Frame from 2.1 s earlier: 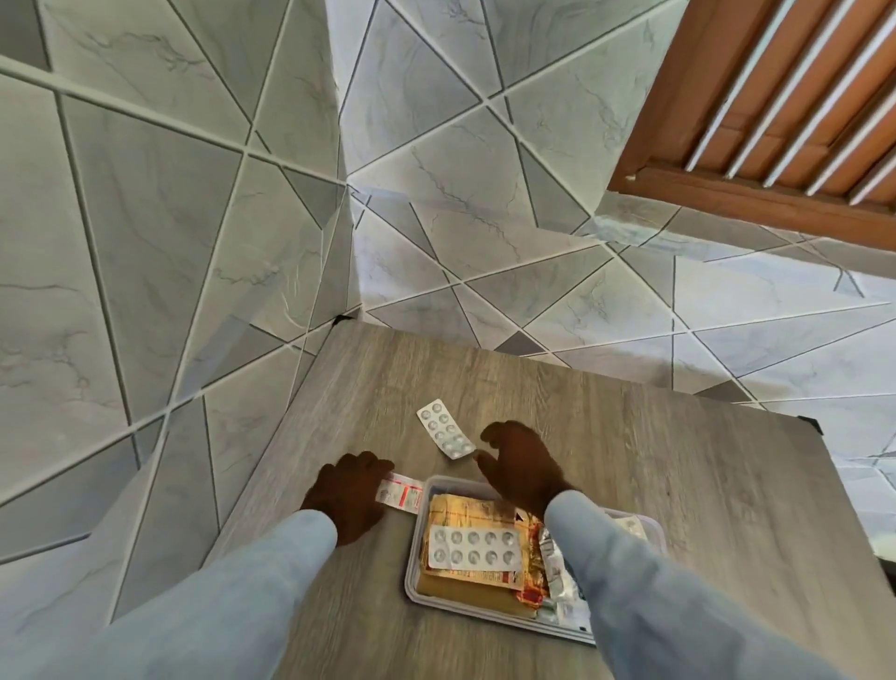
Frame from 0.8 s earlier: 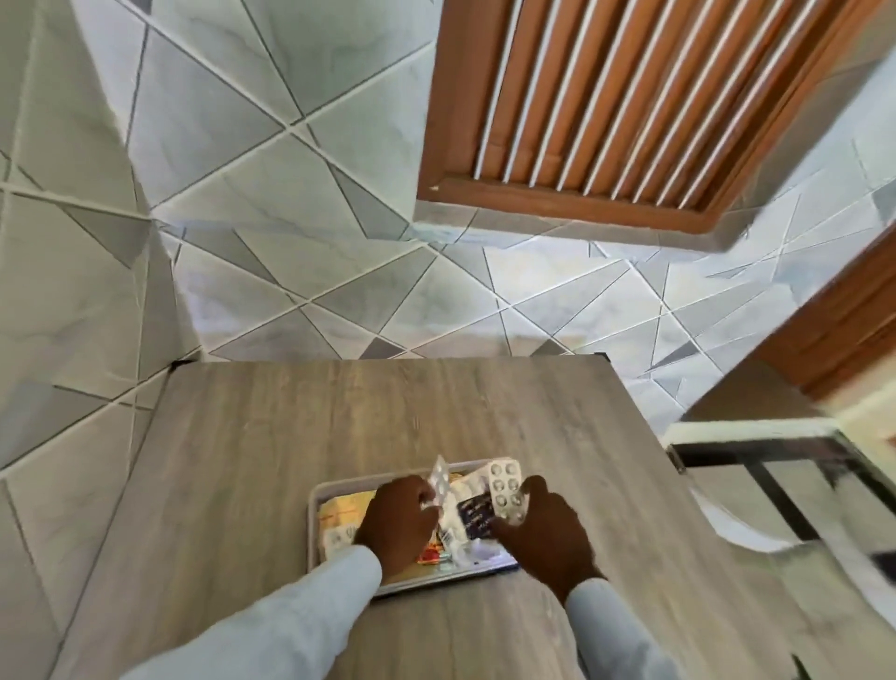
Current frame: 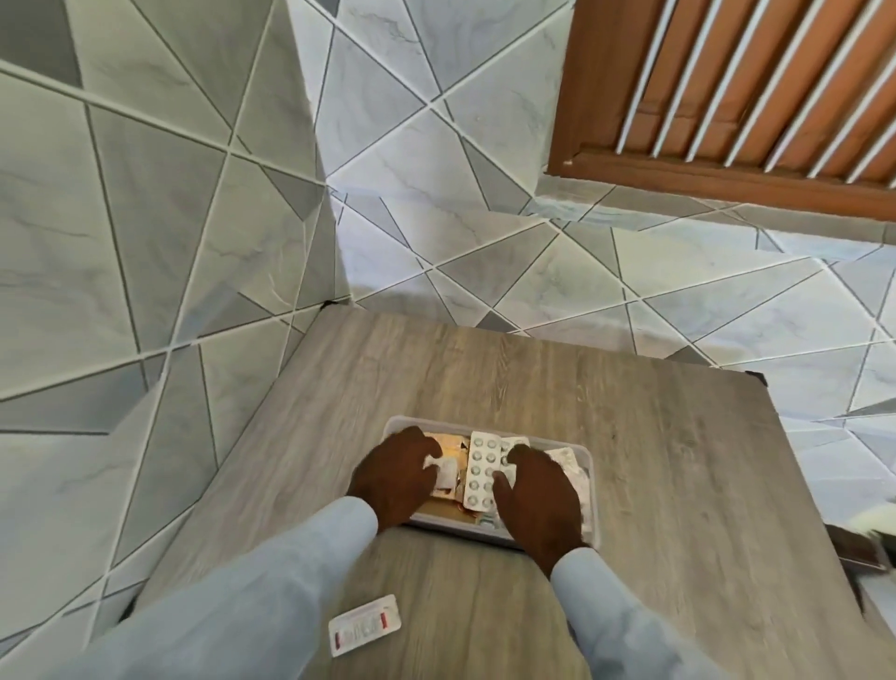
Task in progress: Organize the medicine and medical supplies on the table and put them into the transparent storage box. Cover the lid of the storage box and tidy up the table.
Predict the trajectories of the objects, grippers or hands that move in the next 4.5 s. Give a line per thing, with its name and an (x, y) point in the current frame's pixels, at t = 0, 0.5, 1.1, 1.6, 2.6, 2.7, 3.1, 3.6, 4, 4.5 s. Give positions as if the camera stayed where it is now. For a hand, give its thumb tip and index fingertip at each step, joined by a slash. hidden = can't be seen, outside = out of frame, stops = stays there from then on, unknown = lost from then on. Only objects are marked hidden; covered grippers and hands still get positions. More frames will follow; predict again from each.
small silver blister pack: (513, 465) (520, 490) stops
gold blister pack with white and red backing: (364, 625) (336, 646) (391, 556) (481, 504) (534, 478) stops
transparent storage box: (486, 484) (486, 484) (486, 484) (486, 484) (465, 477) (465, 474) (513, 451) (550, 437) (503, 448) (429, 454)
dark gray box lid: hidden hidden hidden hidden (454, 521) (454, 521) (454, 521) (453, 490) (321, 372) (384, 414)
left hand: (436, 460)/(439, 447) (322, 521)/(326, 522) (401, 523)/(400, 538) (454, 473)/(448, 483) (383, 426)/(391, 447) (384, 426)/(393, 444) (417, 416)/(430, 423) (370, 462)/(363, 458) (289, 311)/(258, 313) (456, 372)/(441, 352)
right hand: (497, 468)/(508, 453) (371, 647)/(367, 615) (408, 562)/(410, 547) (499, 488)/(499, 479) (593, 504)/(575, 520) (592, 507)/(571, 510) (638, 495)/(619, 485) (669, 500)/(642, 476) (631, 503)/(608, 485) (571, 469)/(586, 448)

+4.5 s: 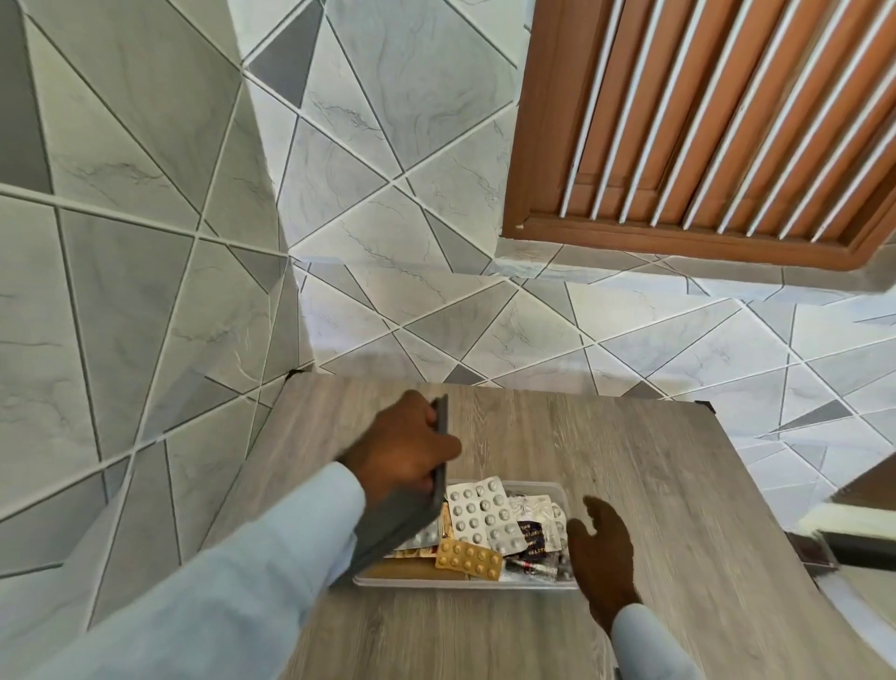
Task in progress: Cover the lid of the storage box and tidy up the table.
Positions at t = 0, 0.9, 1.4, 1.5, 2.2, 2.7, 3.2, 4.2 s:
dark gray box lid: (406, 505) (464, 525) (471, 529) (471, 529) (466, 527) stops
left hand: (457, 444)/(439, 424) (373, 506)/(344, 492) (369, 524)/(367, 500) (363, 530)/(367, 506) (474, 532)/(465, 490) (473, 537)/(463, 496) (461, 531)/(446, 485) (431, 514)/(412, 470)
right hand: (568, 522)/(579, 498) (571, 530)/(566, 507) (578, 551)/(576, 527) (580, 555)/(578, 529) (482, 526)/(503, 491) (483, 533)/(503, 494) (480, 528)/(503, 487) (492, 513)/(521, 477)

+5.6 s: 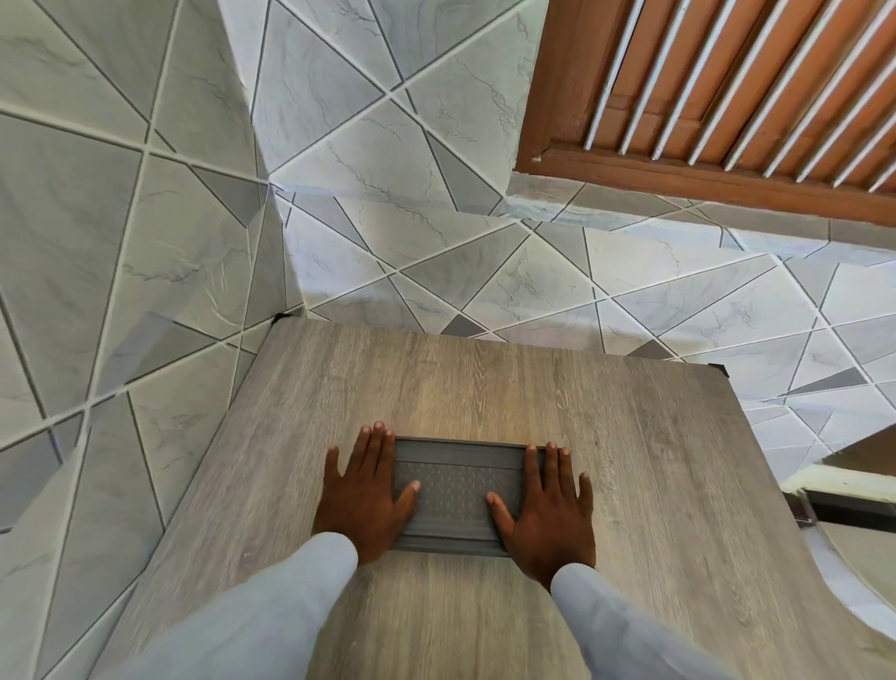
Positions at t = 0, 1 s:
dark gray box lid: (455, 495) (458, 513)
left hand: (414, 478)/(385, 428) (391, 525)/(354, 472)
right hand: (496, 491)/(535, 445) (536, 511)/(571, 471)

